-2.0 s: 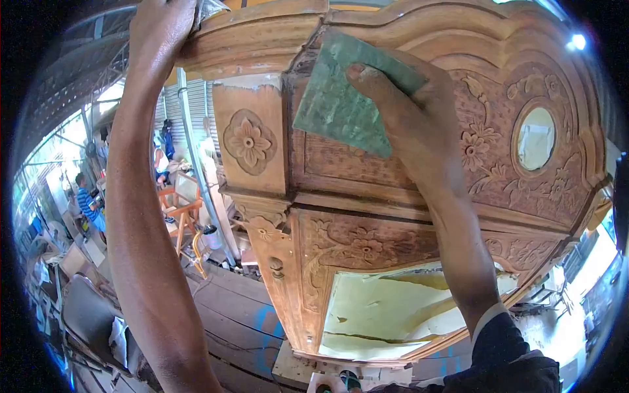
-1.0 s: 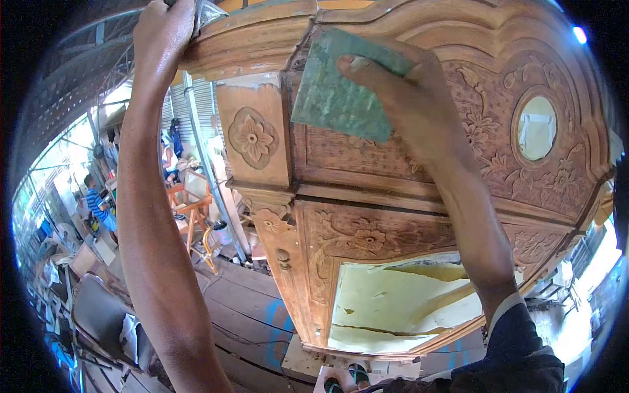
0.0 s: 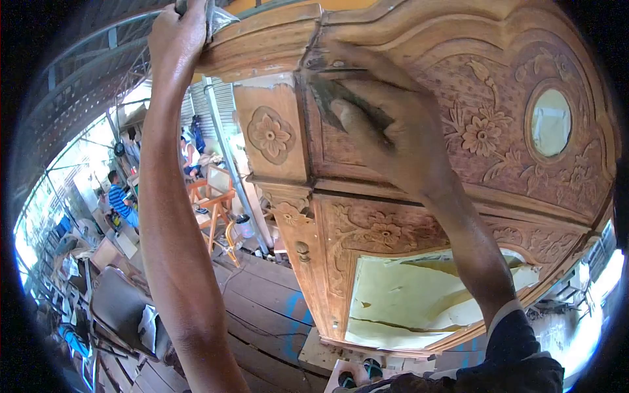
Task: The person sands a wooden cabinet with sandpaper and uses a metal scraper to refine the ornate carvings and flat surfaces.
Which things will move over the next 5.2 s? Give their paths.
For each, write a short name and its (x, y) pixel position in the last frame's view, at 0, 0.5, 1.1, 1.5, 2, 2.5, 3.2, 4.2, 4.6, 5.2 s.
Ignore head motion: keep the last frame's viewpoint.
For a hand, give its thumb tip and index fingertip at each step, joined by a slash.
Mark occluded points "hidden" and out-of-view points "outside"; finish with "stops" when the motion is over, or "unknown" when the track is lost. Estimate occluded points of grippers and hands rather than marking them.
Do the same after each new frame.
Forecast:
flat green-grey metal scraper: (342, 101) (357, 121) (348, 99) (353, 81) (349, 87) (341, 87) (360, 82) (348, 81) (353, 81) (334, 140)
left hand: outside outside/(189, 13) outside/(189, 3) outside/(197, 7) outside/(198, 6) outside/(200, 5) outside/(205, 11) outside/(188, 7) outside/(185, 10) outside/(196, 8)
right hand: (344, 111)/(337, 84) (386, 109)/(381, 84) (352, 90)/(348, 80) (347, 56)/(354, 54) (346, 56)/(356, 50) (365, 28)/(350, 16) (359, 71)/(364, 58) (350, 77)/(352, 68) (361, 75)/(363, 59) (331, 146)/(318, 126)

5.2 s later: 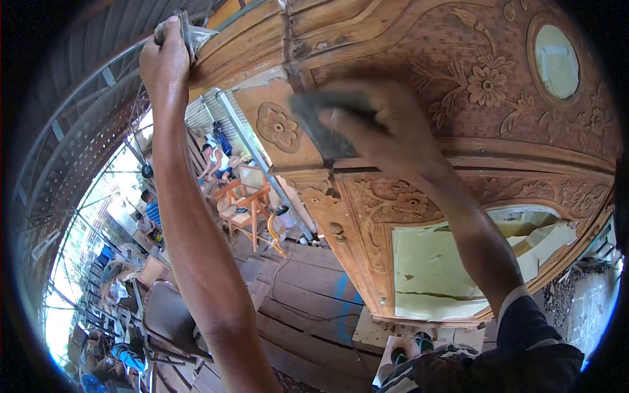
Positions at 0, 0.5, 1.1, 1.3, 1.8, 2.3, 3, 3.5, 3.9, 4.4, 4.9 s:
flat green-grey metal scraper: (332, 120) (293, 132) (337, 106) (366, 109) (330, 95) (328, 109) (296, 132) (292, 108) (276, 115) (313, 89) (308, 86)
putty knife with pale filler: (194, 37) (187, 40) (186, 39) (191, 50) (192, 37) (188, 40) (182, 42) (179, 43) (183, 41) stops
left hand: (173, 19)/(175, 33) (173, 19)/(176, 34) (171, 19)/(175, 32) (174, 13)/(181, 29) (169, 17)/(175, 29) (173, 18)/(177, 35) (172, 18)/(181, 31) stops
right hand: (330, 127)/(314, 110) (316, 139)/(290, 118) (337, 110)/(325, 97) (365, 99)/(361, 89) (321, 88)/(321, 77) (324, 112)/(305, 93) (308, 132)/(307, 128) (301, 112)/(287, 95) (291, 131)/(274, 111) (326, 70)/(298, 68) (325, 69)/(298, 75)

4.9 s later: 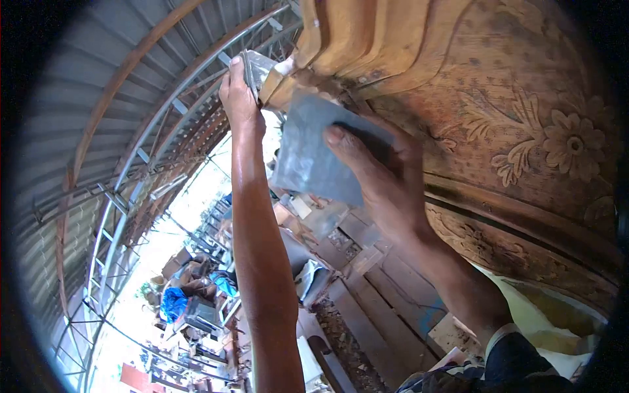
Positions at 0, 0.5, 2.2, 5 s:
flat green-grey metal scraper: (326, 149) (457, 177) (295, 43) (282, 64)
left hand: (234, 57)/(250, 58) (222, 62)/(244, 67) (225, 77)/(250, 84) (225, 75)/(246, 86)
right hand: (335, 134)/(327, 130) (455, 211)/(469, 137) (335, 76)/(324, 43) (316, 83)/(296, 65)

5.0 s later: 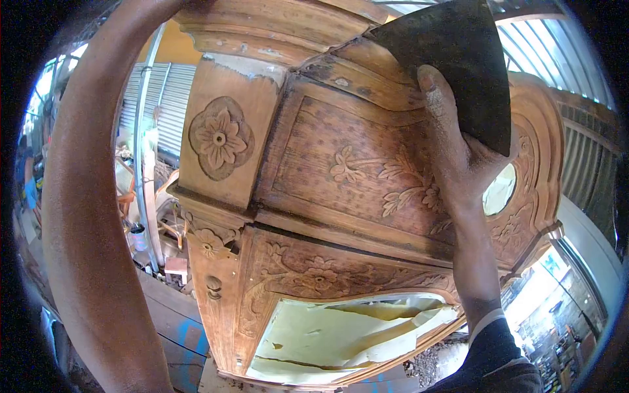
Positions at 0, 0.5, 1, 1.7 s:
flat green-grey metal scraper: (457, 67) (451, 61) (412, 84) (339, 134)

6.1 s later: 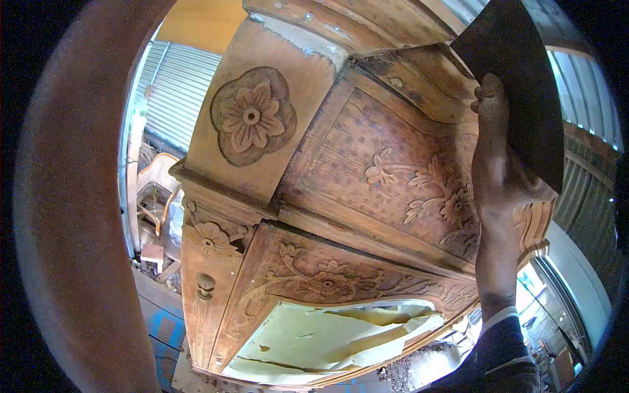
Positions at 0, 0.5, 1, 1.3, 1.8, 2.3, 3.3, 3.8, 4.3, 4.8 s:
flat green-grey metal scraper: hidden hidden (446, 125) (426, 130) (430, 142) (470, 124) (472, 121) (428, 148) (399, 168) (412, 185)

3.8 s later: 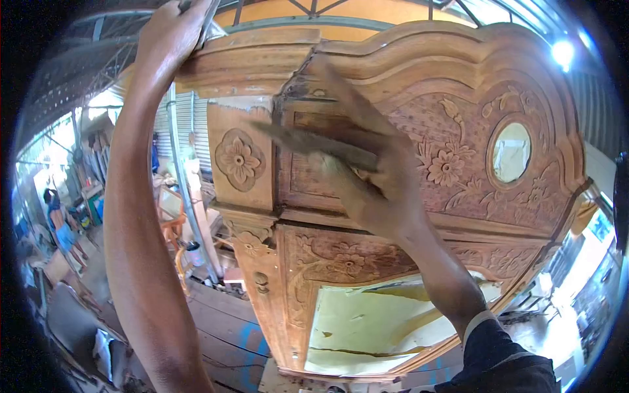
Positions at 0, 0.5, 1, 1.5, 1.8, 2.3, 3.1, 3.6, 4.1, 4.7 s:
flat green-grey metal scraper: (316, 145) (305, 168) (317, 176) (379, 84) (369, 78) (363, 76) (382, 78) (327, 194) (337, 186) (389, 217)
putty knife with pale filler: (208, 24) (206, 30) (200, 31) (199, 30) (205, 29) (206, 30) (207, 31) (205, 30) (197, 36) (248, 161)
left hand: outside/(188, 7) outside/(187, 13) outside/(191, 16) outside/(191, 15) outside/(193, 17) outside/(191, 18) outside/(192, 19) outside/(199, 16) (201, 3)/(189, 19) (235, 145)/(222, 135)
right hand: (326, 157)/(299, 118) (331, 179)/(295, 134) (326, 202)/(308, 177) (379, 91)/(374, 84) (369, 81)/(373, 80) (363, 74)/(367, 71) (387, 81)/(378, 81) (339, 189)/(314, 174) (330, 127)/(331, 116) (401, 217)/(387, 215)

